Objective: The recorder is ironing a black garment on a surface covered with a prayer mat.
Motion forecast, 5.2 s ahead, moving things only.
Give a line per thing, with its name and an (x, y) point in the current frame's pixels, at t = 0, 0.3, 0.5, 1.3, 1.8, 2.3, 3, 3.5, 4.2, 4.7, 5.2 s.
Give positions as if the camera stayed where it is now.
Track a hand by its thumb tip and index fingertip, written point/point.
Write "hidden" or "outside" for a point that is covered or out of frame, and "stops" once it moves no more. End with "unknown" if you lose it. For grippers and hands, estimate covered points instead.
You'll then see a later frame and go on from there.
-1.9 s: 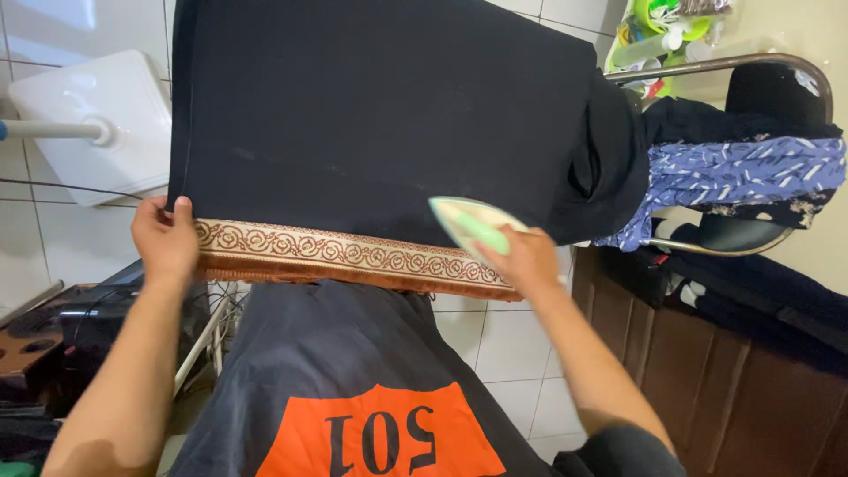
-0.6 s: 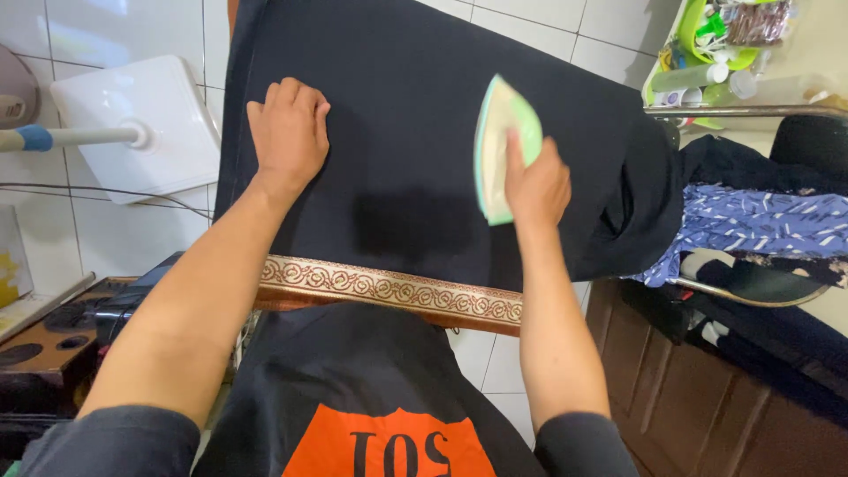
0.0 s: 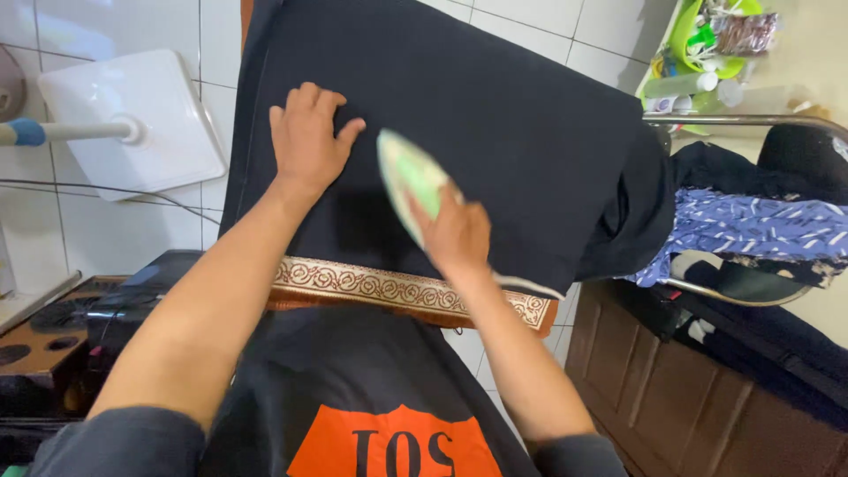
green and cream iron: (417, 189) (469, 158) (448, 162) (458, 133) (437, 198) (419, 135) (508, 287) (468, 111) (349, 73) (563, 191) (322, 192)
left hand: (356, 120)/(342, 104) (329, 91)/(325, 90) (347, 97)/(326, 81) (349, 134)/(340, 107) (355, 135)/(349, 107) (321, 110)/(323, 113) (239, 100)/(242, 111) (255, 198)/(231, 178) (259, 219)/(255, 219) (246, 220)/(246, 223) (236, 226)/(246, 232)
right hand: (417, 189)/(448, 186) (464, 153)/(489, 171) (450, 153)/(474, 172) (462, 116)/(477, 141) (436, 196)/(453, 209) (414, 128)/(442, 142) (544, 288)/(525, 293) (484, 86)/(483, 100) (353, 66)/(389, 72) (578, 175)/(579, 188) (309, 208)/(341, 187)

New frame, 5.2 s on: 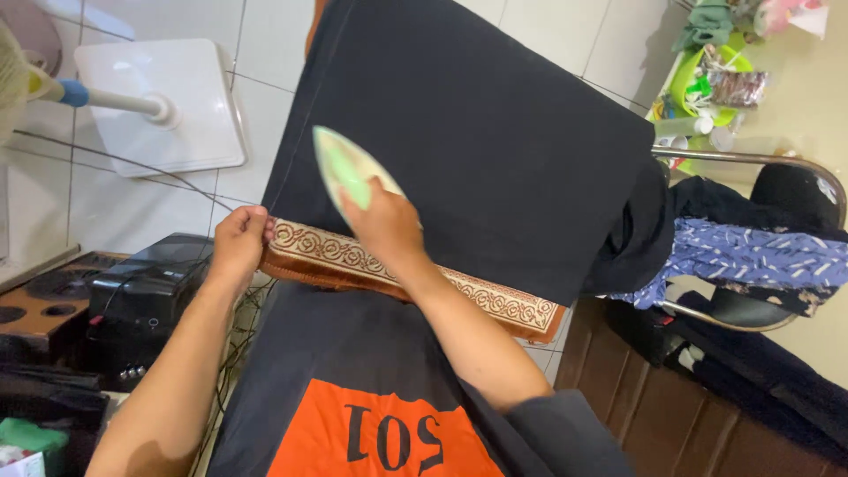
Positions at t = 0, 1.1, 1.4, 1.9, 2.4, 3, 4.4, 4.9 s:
green and cream iron: (355, 179) (346, 214) (483, 256) (448, 283) (419, 270) (428, 278) stops
black garment: (457, 159) (460, 163) (468, 167) (494, 171) (582, 183) (528, 152) hidden (508, 47)
left hand: (262, 210)/(270, 217) (266, 206)/(269, 211) (273, 205)/(267, 209) (312, 162)/(307, 164) (400, 126)/(406, 125) (363, 72)/(412, 102) unknown
right hand: (341, 193)/(370, 178) (335, 238)/(359, 224) (494, 267)/(515, 264) (450, 309)/(464, 288) (412, 305)/(434, 286) (444, 205)/(431, 204) unknown

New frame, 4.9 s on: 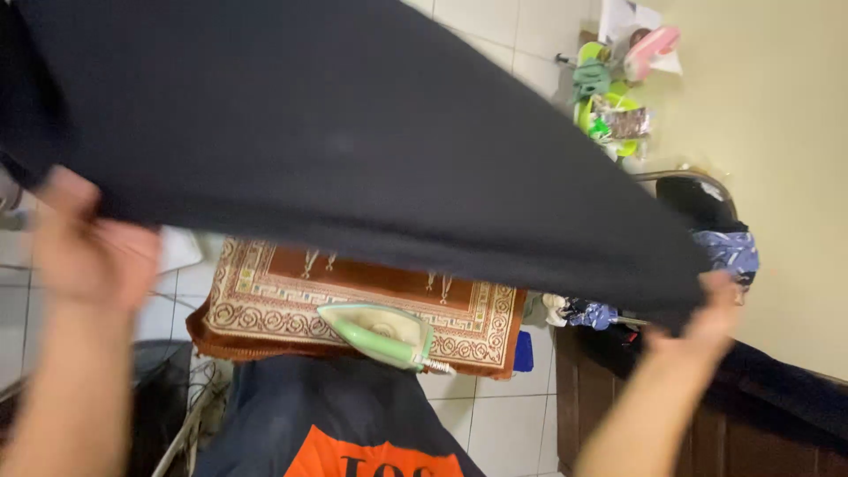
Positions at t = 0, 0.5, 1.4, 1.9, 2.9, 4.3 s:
green and cream iron: (380, 334) (380, 334) (380, 328) (505, 252) (381, 266) (423, 284)
black garment: (358, 139) (387, 196) (402, 209) (402, 209) (385, 201) (376, 201)
left hand: (123, 159)/(146, 125) (204, 248)/(228, 243) (316, 291)/(314, 261) (327, 307)/(332, 287) (204, 276)/(194, 266) (188, 265)/(183, 260)
right hand: (706, 256)/(699, 235) (543, 306)/(539, 305) (369, 361)/(390, 340) (509, 245)/(520, 253) (381, 272)/(403, 263) (432, 287)/(453, 285)

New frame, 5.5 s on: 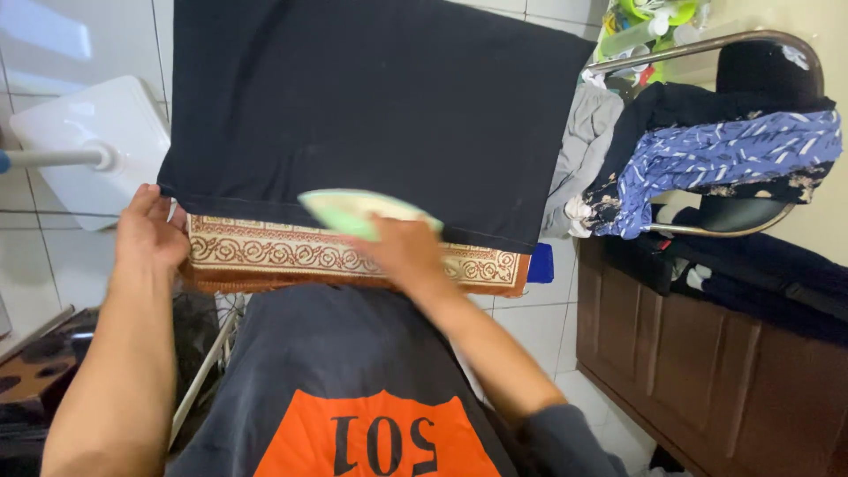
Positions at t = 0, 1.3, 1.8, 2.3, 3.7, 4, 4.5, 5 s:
green and cream iron: (364, 215) (432, 221) (325, 197) (405, 37) (362, 165) (452, 198) (438, 205) (447, 172)
left hand: (156, 190)/(148, 184) (155, 202)/(135, 194) (161, 179)/(186, 183) (198, 194)/(185, 188) (204, 200)/(179, 201) (219, 200)/(192, 205) (182, 194)/(182, 194) (196, 192)/(196, 200)
right hand: (351, 242)/(376, 219) (424, 229)/(447, 220) (306, 217)/(341, 204) outside/(424, 7) (366, 200)/(381, 194) (449, 198)/(477, 204) (435, 211)/(459, 203) (448, 159)/(469, 172)

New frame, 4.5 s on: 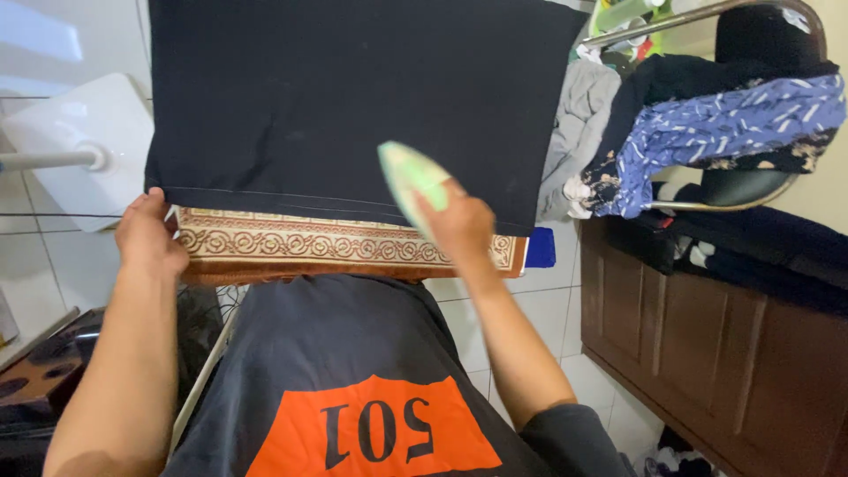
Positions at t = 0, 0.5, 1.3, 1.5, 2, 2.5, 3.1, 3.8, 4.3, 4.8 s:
green and cream iron: (419, 189) (427, 155) (331, 210) (343, 199) (369, 194) (358, 197) (318, 154) (422, 170) (434, 147) (343, 202)
black garment: (358, 106) (355, 99) (354, 105) (363, 104) (357, 104) (350, 111) (344, 97) (346, 97) (332, 98) (350, 106)
left hand: (156, 190)/(156, 190) (169, 188)/(170, 196) (160, 181)/(166, 185) (153, 182)/(145, 172) (155, 193)/(141, 180) (150, 195)/(134, 186) (193, 189)/(148, 178) (197, 187)/(139, 180) (116, 172)/(89, 172) (165, 170)/(141, 167)
right hand: (415, 196)/(441, 187) (425, 140)/(448, 154) (304, 236)/(329, 211) (317, 222)/(347, 205) (353, 219)/(380, 201) (338, 223)/(369, 201) (294, 174)/(329, 160) (424, 175)/(453, 168) (433, 140)/(461, 140) (324, 225)/(358, 211)

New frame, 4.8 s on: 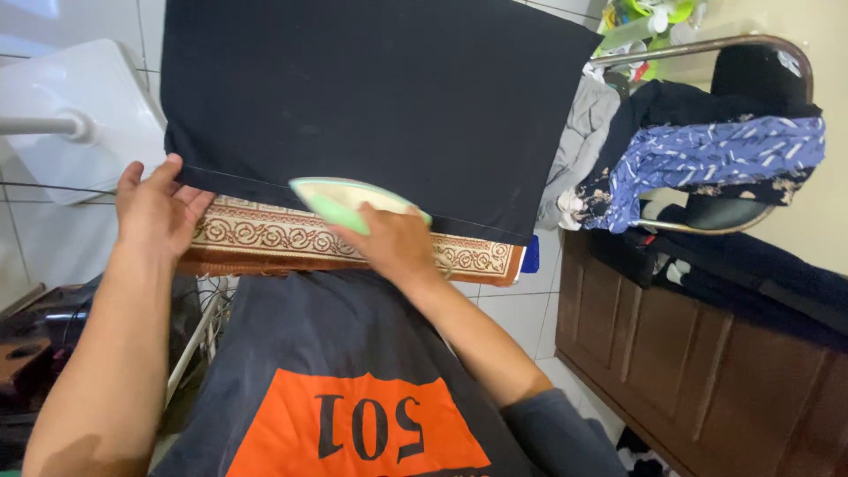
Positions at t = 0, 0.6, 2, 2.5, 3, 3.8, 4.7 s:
green and cream iron: (355, 207) (415, 235) (393, 254) (393, 254) (393, 254) (393, 254) (525, 131)
black garment: (364, 109) (366, 91) (326, 41) outside (320, 35) (368, 105) (360, 118)
left hand: (176, 162)/(149, 157) (233, 142)/(228, 120) (86, 72)/(115, 59) unknown
right hand: (339, 230)/(371, 217) (417, 257)/(440, 237) (558, 87)/(538, 68) outside outside (485, 239)/(496, 220) (538, 103)/(551, 116)

